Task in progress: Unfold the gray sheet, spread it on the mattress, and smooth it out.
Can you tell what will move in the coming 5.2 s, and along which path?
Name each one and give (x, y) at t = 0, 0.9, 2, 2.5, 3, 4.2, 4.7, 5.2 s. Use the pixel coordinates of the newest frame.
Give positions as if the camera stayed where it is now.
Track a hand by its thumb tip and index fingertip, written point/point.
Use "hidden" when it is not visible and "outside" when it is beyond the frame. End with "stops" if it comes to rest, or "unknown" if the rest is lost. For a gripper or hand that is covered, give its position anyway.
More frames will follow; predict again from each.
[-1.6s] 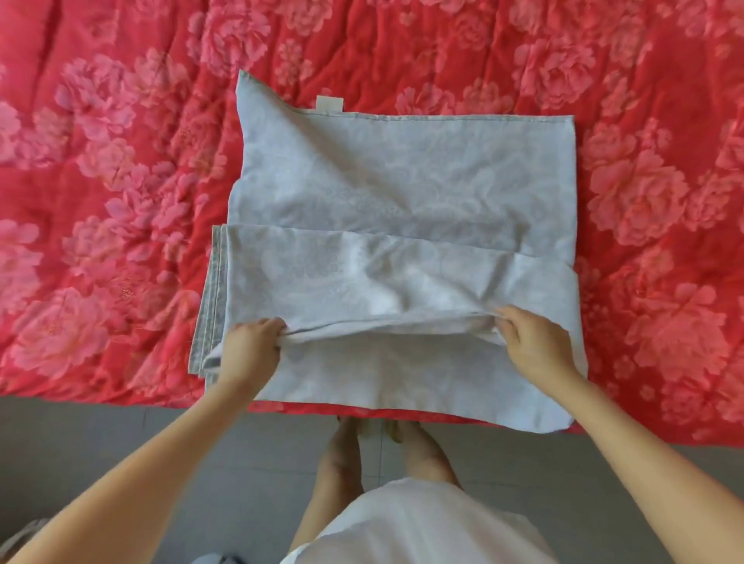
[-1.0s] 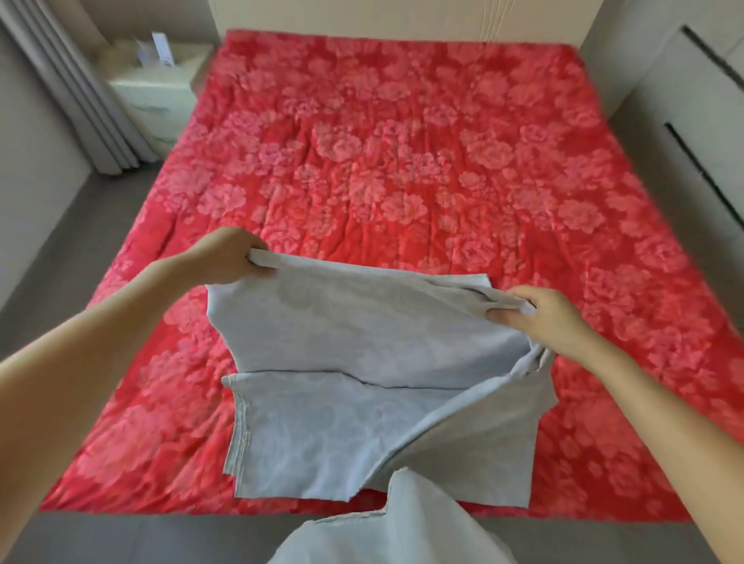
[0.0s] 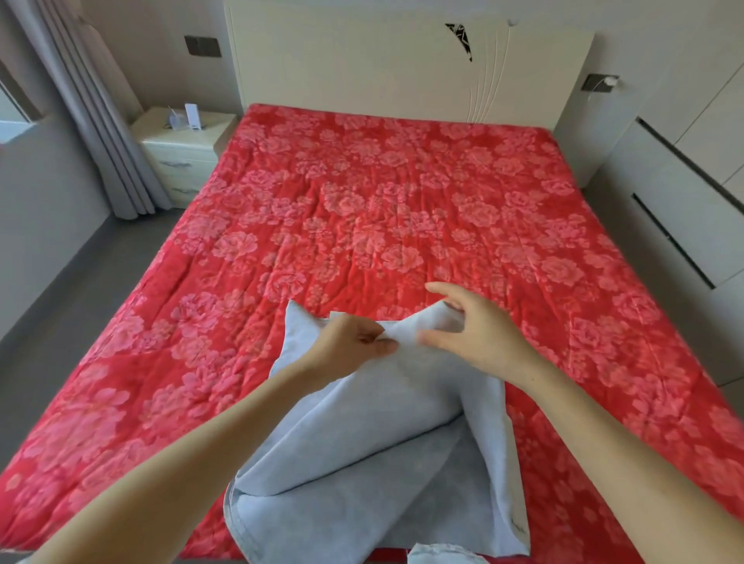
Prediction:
gray patterned bed sheet: (384, 436) (486, 355) (420, 204) (395, 376) (385, 196) (352, 310) (404, 315) (379, 336)
left hand: (391, 343)/(364, 356) (367, 279)/(356, 289) outside/(309, 3) (342, 317)/(336, 318) outside (296, 414)/(289, 415) (322, 391)/(318, 391) (392, 371)/(390, 380)
right hand: (418, 329)/(420, 292) outside outside (531, 334)/(550, 322) (556, 48)/(587, 33) (430, 383)/(430, 385) (569, 339)/(580, 363) (502, 453)/(511, 470)

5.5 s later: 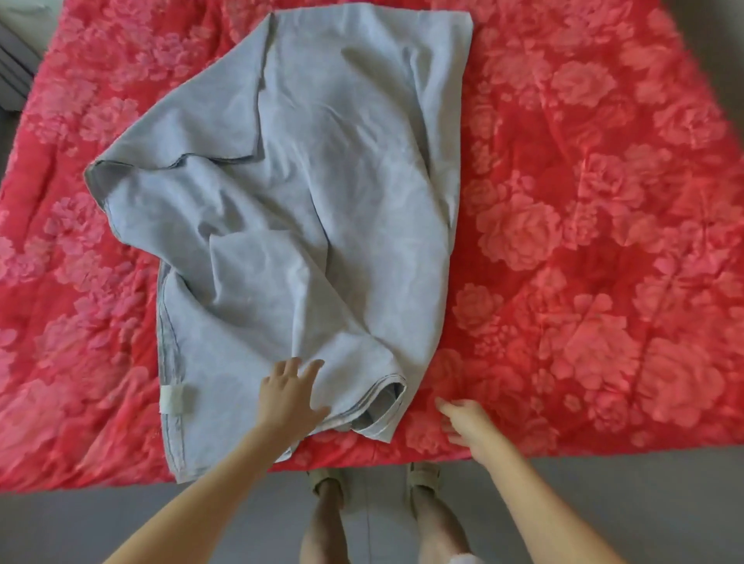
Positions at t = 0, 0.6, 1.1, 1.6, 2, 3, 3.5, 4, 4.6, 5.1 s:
gray patterned bed sheet: (302, 227) (298, 238) (318, 232) (315, 234) (315, 234) (358, 265) (374, 243) (377, 253) (360, 242) (341, 252)
left hand: (331, 407)/(319, 359) (254, 357)/(262, 362) (245, 437)/(222, 452) (300, 424)/(305, 411) (485, 372)/(483, 383) (622, 420)/(607, 397) (654, 387)/(643, 400) (714, 341)/(715, 353) (428, 268)/(408, 291) (92, 364)/(114, 363)
right hand: (432, 402)/(437, 411) (382, 388)/(365, 385) (578, 346)/(600, 294) (507, 457)/(507, 477) (557, 378)/(547, 385) (628, 406)/(649, 419) (648, 413)/(670, 426) outside/(742, 306) outside outside

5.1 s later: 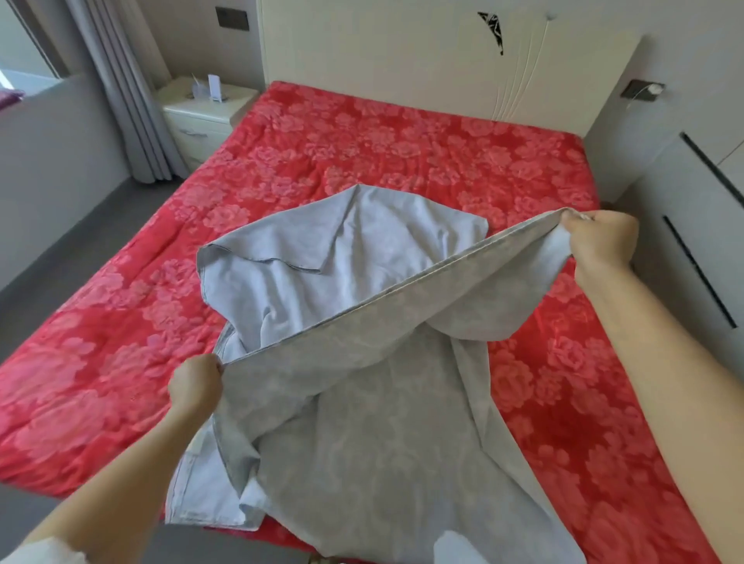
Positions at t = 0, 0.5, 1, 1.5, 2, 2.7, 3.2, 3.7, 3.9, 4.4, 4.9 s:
gray patterned bed sheet: (372, 355) (347, 315) (375, 294) (392, 327) (385, 272) (397, 220) (360, 287) (329, 331) (322, 334) (347, 337) (415, 360)
left hand: (206, 381)/(218, 385) (383, 139)/(398, 141) (387, 251)/(373, 229) (389, 306)/(385, 315) (377, 216)/(380, 222) (353, 218)/(357, 204) (233, 386)/(218, 383) (195, 441)/(196, 441) (217, 436)/(218, 435) (230, 443)/(234, 451) (229, 447)/(238, 455)
right hand: (563, 213)/(561, 233) (428, 192)/(427, 193) (457, 197)/(457, 195) (523, 272)/(524, 273) (484, 237)/(484, 232) (466, 215)/(463, 210) (367, 337)/(366, 334) (236, 400)/(238, 403) (207, 416)/(219, 429) (269, 417)/(275, 425) (607, 436)/(601, 448)

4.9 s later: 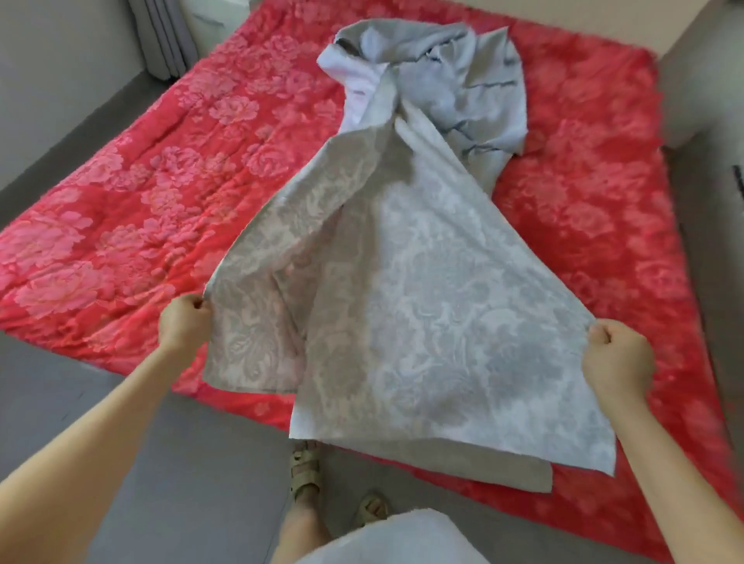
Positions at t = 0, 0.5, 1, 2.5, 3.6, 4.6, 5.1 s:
gray patterned bed sheet: (407, 256) (445, 247) (480, 259) (591, 298) (579, 269) (575, 307) (501, 293)
left hand: (201, 311)/(209, 320) (445, 217)/(434, 245) (569, 194)/(578, 188) outside outside outside outside
right hand: (605, 342)/(594, 349) (613, 334)/(600, 360) outside/(732, 421) outside outside outside outside

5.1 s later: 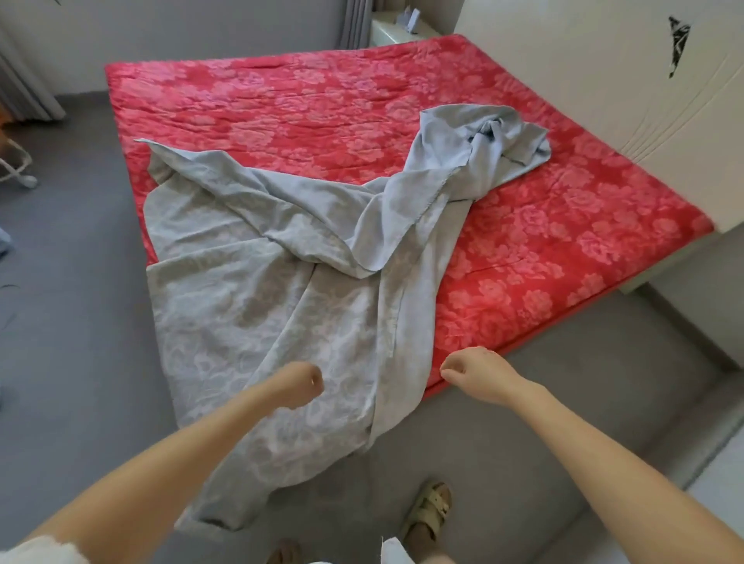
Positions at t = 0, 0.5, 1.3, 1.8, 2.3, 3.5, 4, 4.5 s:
gray patterned bed sheet: (337, 262) (337, 262) (366, 238) (371, 238) (369, 214) (526, 200) (533, 233) (555, 202)
left hand: (313, 381)/(311, 394) (435, 264)/(434, 272) (406, 237)/(397, 234) (358, 194)/(365, 188) (406, 188)/(395, 186) (630, 254)/(632, 256) (610, 288)/(606, 294) (601, 215)/(594, 222)
right hand: (442, 369)/(439, 373) (537, 264)/(530, 270) (473, 180)/(467, 173) (448, 147)/(448, 147) (444, 173)/(436, 172) (689, 211)/(722, 209) (685, 274)/(687, 284) (629, 223)/(635, 226)

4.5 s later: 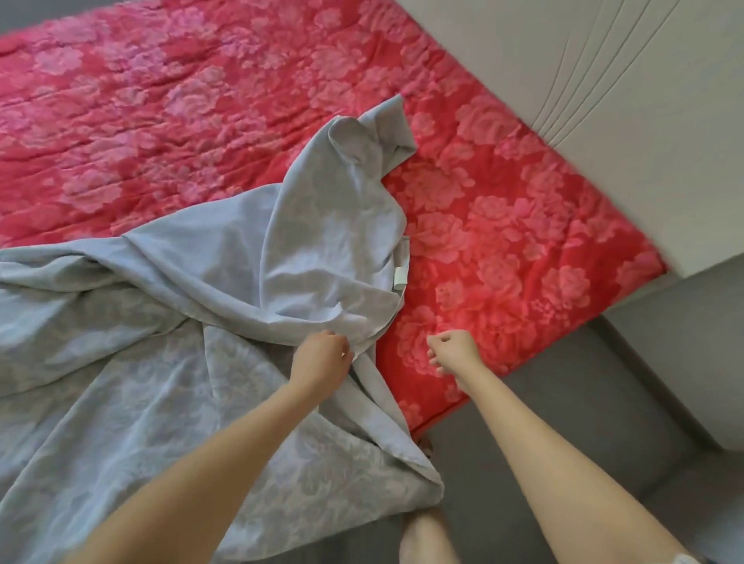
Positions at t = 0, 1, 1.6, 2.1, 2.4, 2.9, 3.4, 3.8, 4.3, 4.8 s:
gray patterned bed sheet: (221, 349) (291, 299) (331, 273) (340, 208) (333, 199) (324, 188) (381, 226) (481, 192) (522, 205) (507, 239)
left hand: (348, 344)/(343, 353) (319, 229)/(323, 233) (361, 176)/(363, 183) (325, 43)/(311, 21) (269, 26)/(256, 5) (349, 194)/(338, 188) (425, 230)/(419, 225) (499, 227)/(495, 218) (545, 189)/(542, 191) (585, 218)/(578, 223)
right hand: (428, 339)/(426, 353) (451, 297)/(453, 301) (446, 232)/(455, 173) (411, 56)/(402, 60) unknown

